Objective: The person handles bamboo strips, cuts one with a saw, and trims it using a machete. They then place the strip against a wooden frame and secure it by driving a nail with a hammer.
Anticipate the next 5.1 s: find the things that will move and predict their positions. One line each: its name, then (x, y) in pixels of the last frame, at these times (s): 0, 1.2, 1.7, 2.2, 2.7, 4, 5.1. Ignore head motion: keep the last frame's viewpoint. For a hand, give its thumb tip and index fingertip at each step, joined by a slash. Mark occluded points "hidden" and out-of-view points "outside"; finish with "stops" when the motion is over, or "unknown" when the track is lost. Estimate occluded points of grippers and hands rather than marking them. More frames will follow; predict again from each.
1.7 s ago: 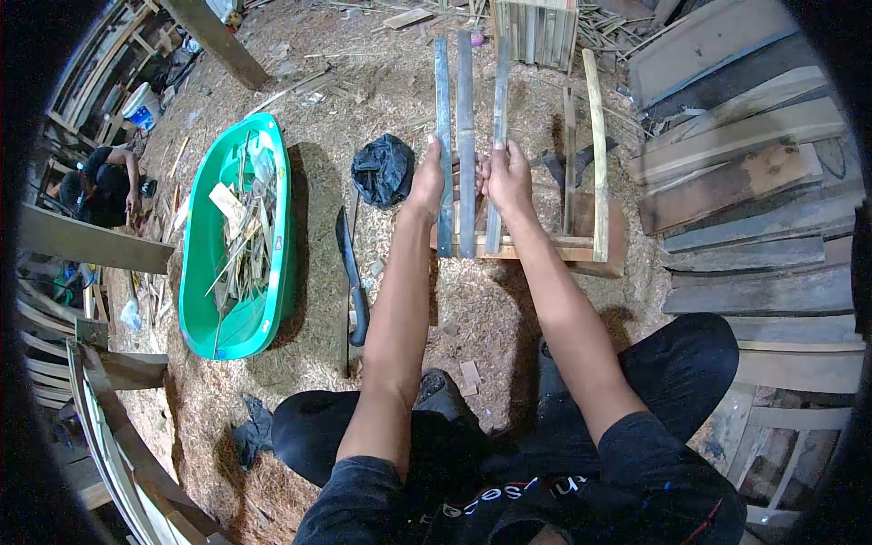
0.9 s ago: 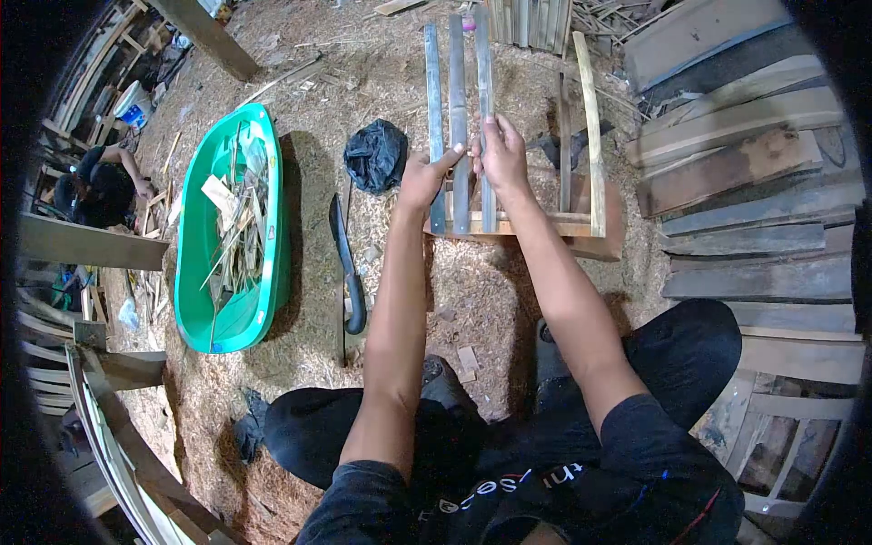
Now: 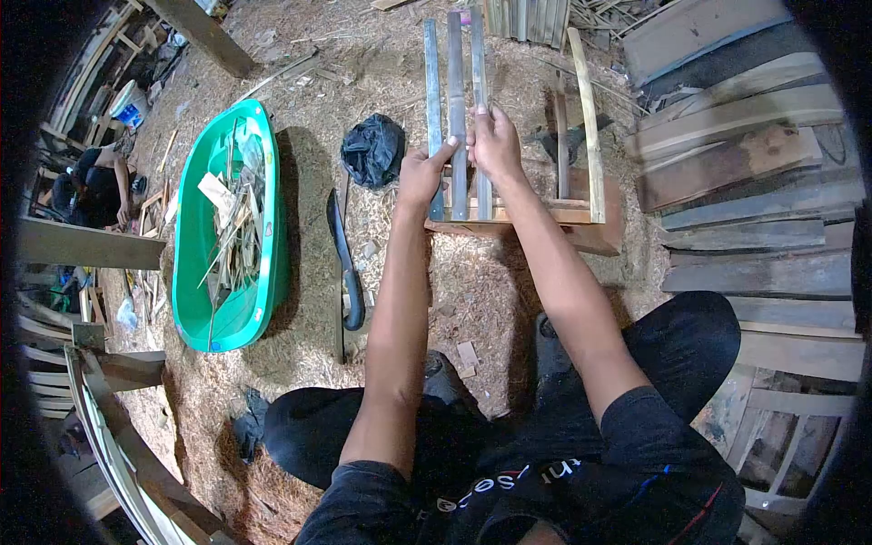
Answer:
left hand: (453, 140)/(457, 158) (455, 140)/(458, 153) (455, 142)/(457, 153) (453, 139)/(456, 152) (452, 139)/(454, 151) (422, 129)/(445, 152) (418, 130)/(436, 154)

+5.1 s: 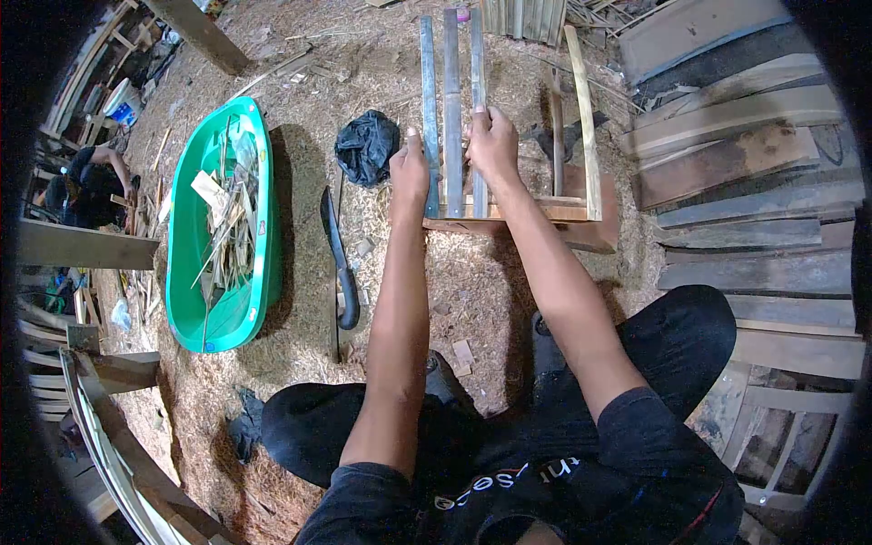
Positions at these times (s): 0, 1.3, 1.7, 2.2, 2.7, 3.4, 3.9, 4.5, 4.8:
grey bamboo strip: (478, 108) (391, 130) (312, 160) (337, 135) (333, 137) (303, 109) (403, 67) (470, 91) (480, 121)
wooden frame with bamboo slats: (540, 206) (512, 191) stops
left hand: (413, 127)/(431, 151) (388, 181)/(399, 178) (344, 199)/(349, 203) (353, 174)/(351, 167) (353, 178)/(355, 174) (324, 150)/(324, 144) (443, 110)/(444, 108) (477, 136)/(463, 117) (474, 150)/(470, 130)
right hand: (477, 110)/(472, 123) (393, 119)/(386, 131) (373, 160)/(370, 160) (361, 154)/(361, 148) (365, 151)/(371, 149) (347, 126)/(356, 126) (470, 99)/(472, 102) (482, 162)/(479, 160) (484, 156)/(480, 154)

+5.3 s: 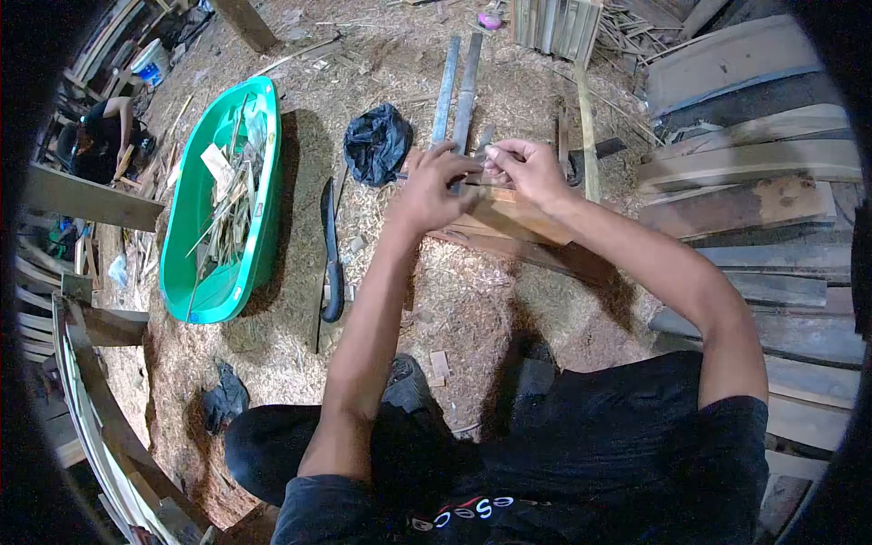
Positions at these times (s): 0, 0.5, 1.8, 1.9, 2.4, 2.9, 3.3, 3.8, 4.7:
grey bamboo strip: (482, 147) (514, 148) (496, 139) (500, 153) (492, 160) (463, 152) (465, 163) (462, 162) (458, 159)
wooden frame with bamboo slats: (504, 211) (512, 203) (468, 106) stops
hammer with wooden handle: (396, 236) (396, 236) (396, 236) (396, 236) (396, 236) (396, 236) (396, 236) (396, 236) (411, 208)
left hand: (475, 183)/(477, 167) (432, 116)/(433, 120) (468, 212)/(468, 202) (476, 234)/(476, 217) (466, 235)/(465, 221) (461, 229)/(456, 210) (461, 230)/(456, 216) (468, 228)/(466, 216) (397, 233)/(395, 228)
right hand: (489, 149)/(484, 157) (579, 136)/(579, 141) (504, 185)/(502, 188) (506, 197)/(504, 198) (481, 214)/(480, 211) (462, 157)/(461, 152) (476, 216)/(477, 209) (476, 217)/(474, 209) (409, 214)/(415, 223)

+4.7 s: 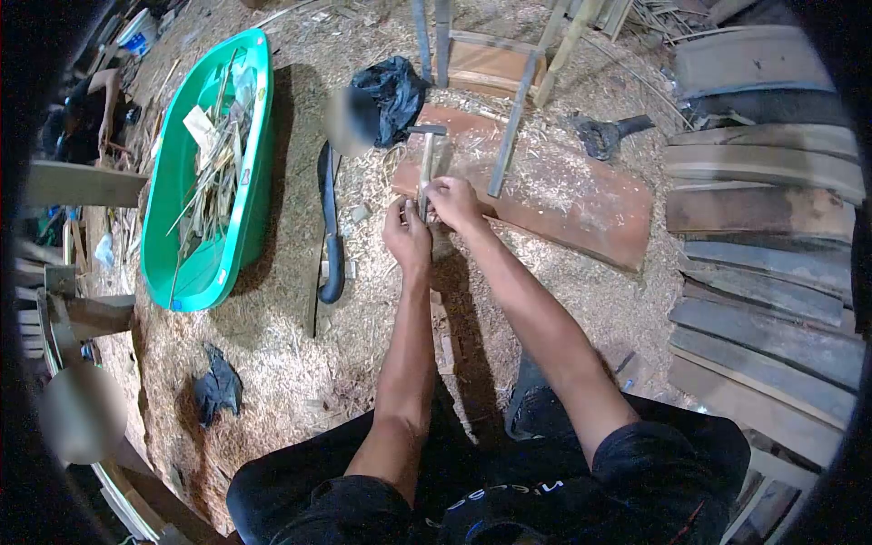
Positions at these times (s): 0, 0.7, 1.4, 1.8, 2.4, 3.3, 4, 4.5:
grey bamboo strip: (514, 123) (514, 123) (514, 123) (501, 119) (507, 119) (506, 118) stops
hammer with wooden handle: (426, 174) (507, 148) (511, 166) (509, 174) (509, 175) (508, 175) (490, 221) (488, 233)
left hand: (409, 203)/(407, 197) (440, 190)/(430, 174) (459, 180)/(455, 170) (472, 183)/(471, 177) (475, 183)/(472, 180) (472, 184)/(470, 177) (475, 193)/(473, 184) (477, 192)/(473, 184)
right hand: (424, 182)/(429, 191) (492, 156)/(509, 157) (498, 168)/(504, 165) (500, 173)/(500, 177) (501, 175)/(501, 177) (499, 177)/(499, 179) (486, 230)/(482, 221) (488, 243)/(483, 239)

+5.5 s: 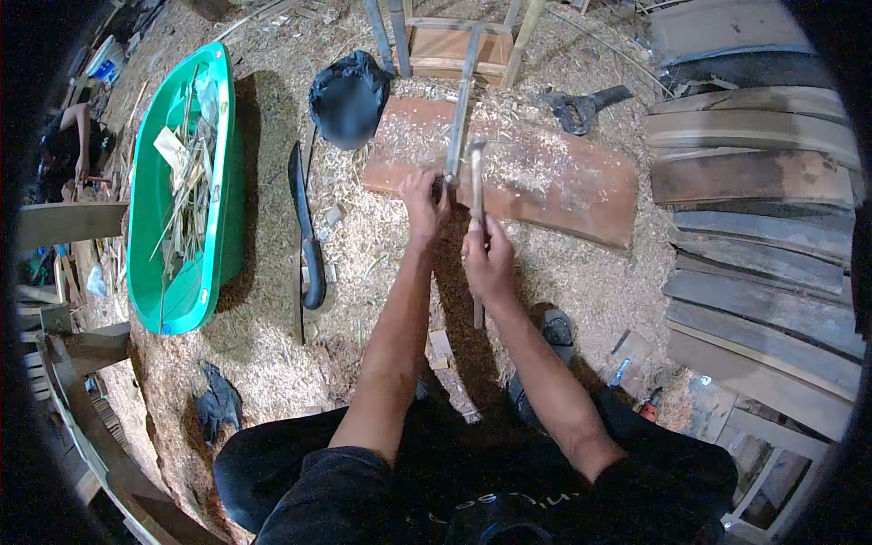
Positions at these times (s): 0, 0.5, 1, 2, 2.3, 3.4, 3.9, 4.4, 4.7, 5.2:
grey bamboo strip: (463, 101) (463, 79) (465, 74) (464, 68) (465, 72) (466, 72) (466, 87) stops
hammer with wooden handle: (478, 213) (493, 146) (464, 180) (468, 165) (476, 183) (478, 174) (497, 178) (509, 179) (514, 177) (502, 177)
left hand: (448, 185)/(443, 176) (445, 156)/(437, 149) (454, 143)/(450, 136) (453, 141)/(449, 137) (453, 143)/(450, 137) (453, 143)/(448, 138) (456, 162)/(453, 152) (473, 174)/(480, 138) (461, 171)/(473, 133) (469, 115)/(455, 112)
right hand: (470, 225)/(469, 225) (481, 156)/(482, 153) (460, 211)/(476, 185) (460, 203)/(464, 198) (473, 220)/(486, 200) (479, 213)/(491, 183) (497, 212)/(506, 188) (508, 214)/(513, 197) (514, 212)/(522, 192) (500, 217)/(511, 194)

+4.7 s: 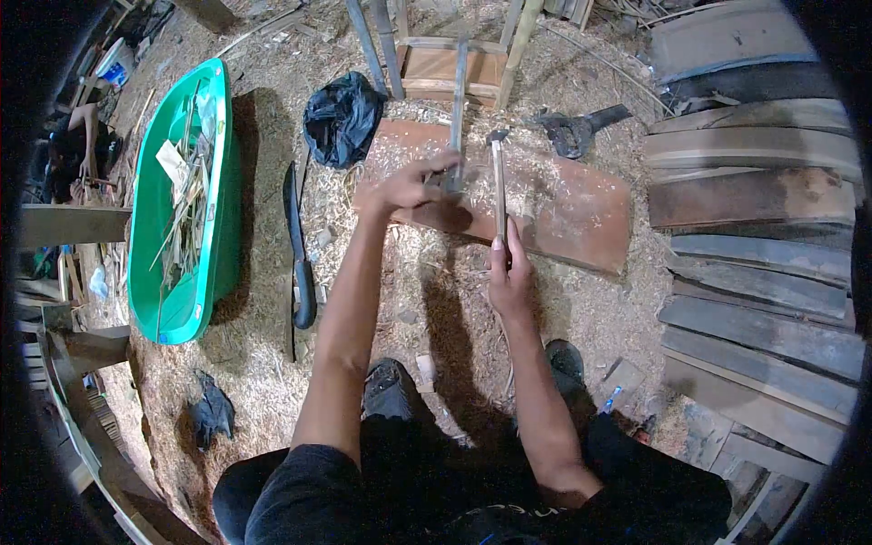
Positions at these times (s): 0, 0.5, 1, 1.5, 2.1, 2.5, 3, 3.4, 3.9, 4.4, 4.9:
grey bamboo strip: (458, 114) (457, 112) (424, 108) (424, 115) (424, 112) (424, 111) (424, 110) (426, 112) (428, 109) stops
hammer with wooden handle: (500, 204) (489, 204) (478, 206) (475, 220) (464, 222) (466, 223) (462, 225) (468, 214) (459, 228) (462, 222) (468, 229)
left hand: (448, 197)/(461, 158) (459, 139)/(446, 136) (432, 144)/(421, 152) (441, 190)/(437, 176) (443, 188)/(441, 179) (442, 196)/(442, 181) (440, 195)/(439, 179) (442, 198)/(441, 182) (440, 190)/(440, 178) stops
right hand: (499, 241)/(510, 220) (485, 246)/(497, 221) (479, 247)/(489, 223) (475, 262)/(484, 234) (468, 261)/(477, 237) (471, 265)/(480, 241) (470, 267)/(479, 239) (471, 266)/(480, 240) (467, 267)/(478, 238) (468, 267)/(480, 239) (471, 273)/(485, 247)

